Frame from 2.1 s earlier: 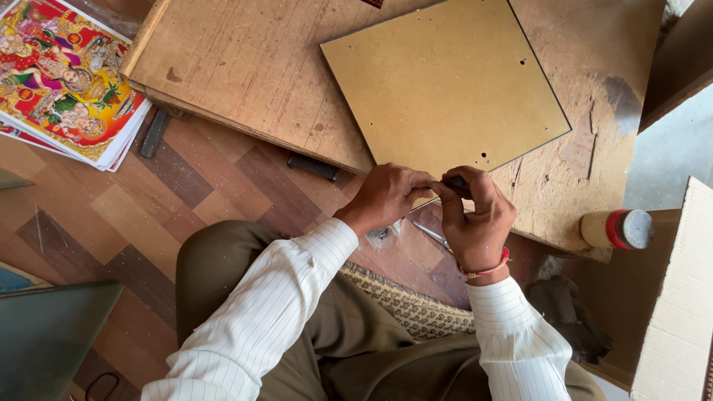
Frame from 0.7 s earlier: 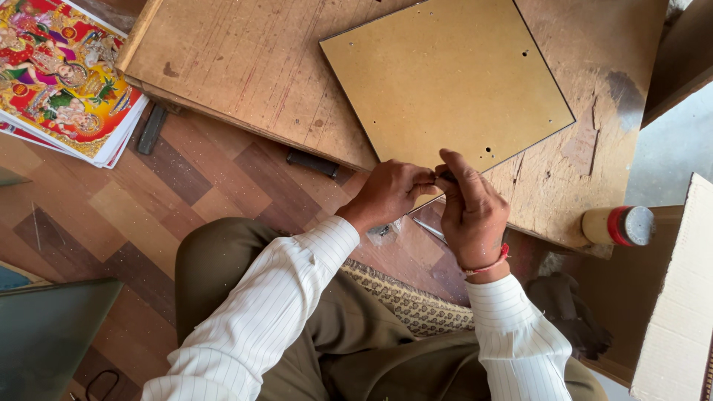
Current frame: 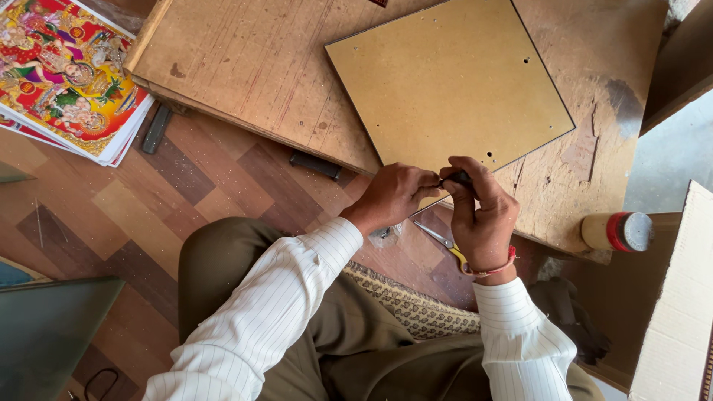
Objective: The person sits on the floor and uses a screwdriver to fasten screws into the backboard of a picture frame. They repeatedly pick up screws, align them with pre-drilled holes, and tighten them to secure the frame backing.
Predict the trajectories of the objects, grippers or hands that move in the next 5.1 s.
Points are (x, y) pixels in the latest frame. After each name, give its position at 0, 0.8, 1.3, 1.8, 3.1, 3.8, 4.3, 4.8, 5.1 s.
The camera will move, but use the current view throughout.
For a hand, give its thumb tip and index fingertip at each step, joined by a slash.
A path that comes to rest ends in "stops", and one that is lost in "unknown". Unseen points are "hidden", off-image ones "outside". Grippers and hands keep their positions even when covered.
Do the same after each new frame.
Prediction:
black-handled screwdriver: (456, 178) (461, 180) (530, 187) (448, 215) (439, 216) (387, 241) (383, 239) stops
left hand: (439, 188)/(434, 188) (431, 186)/(445, 177) (424, 182)/(442, 171) (354, 91)/(337, 50) (406, 192)/(412, 188) (420, 177)/(416, 178) stops
right hand: (453, 178)/(455, 161) (445, 178)/(461, 178) (534, 173)/(531, 178) (422, 203)/(429, 196) (449, 214)/(443, 184) (383, 248)/(385, 241) (380, 243)/(382, 237) stops

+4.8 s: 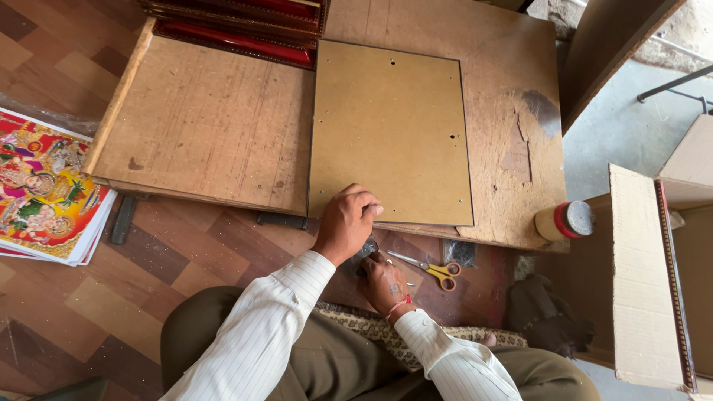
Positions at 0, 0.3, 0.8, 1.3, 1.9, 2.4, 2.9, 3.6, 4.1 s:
black-handled screwdriver: (363, 271) (362, 270) (372, 267) (419, 265) (403, 273) (396, 249) (393, 248) (394, 248) (406, 244)
left hand: (378, 207)/(375, 207) (378, 206)/(376, 206) (377, 207)/(374, 207) (392, 219)/(391, 216) (398, 237)/(401, 232) (380, 205)/(381, 205) (381, 204)/(382, 209) (385, 208)/(385, 205) (389, 207)/(388, 203)
right hand: (362, 278)/(362, 269) (364, 280)/(363, 269) (365, 272)/(362, 266) (403, 244)/(402, 241) (411, 238)/(406, 238) (399, 252)/(393, 219) (397, 254)/(391, 220) (395, 253)/(391, 219) (398, 245)/(400, 218)

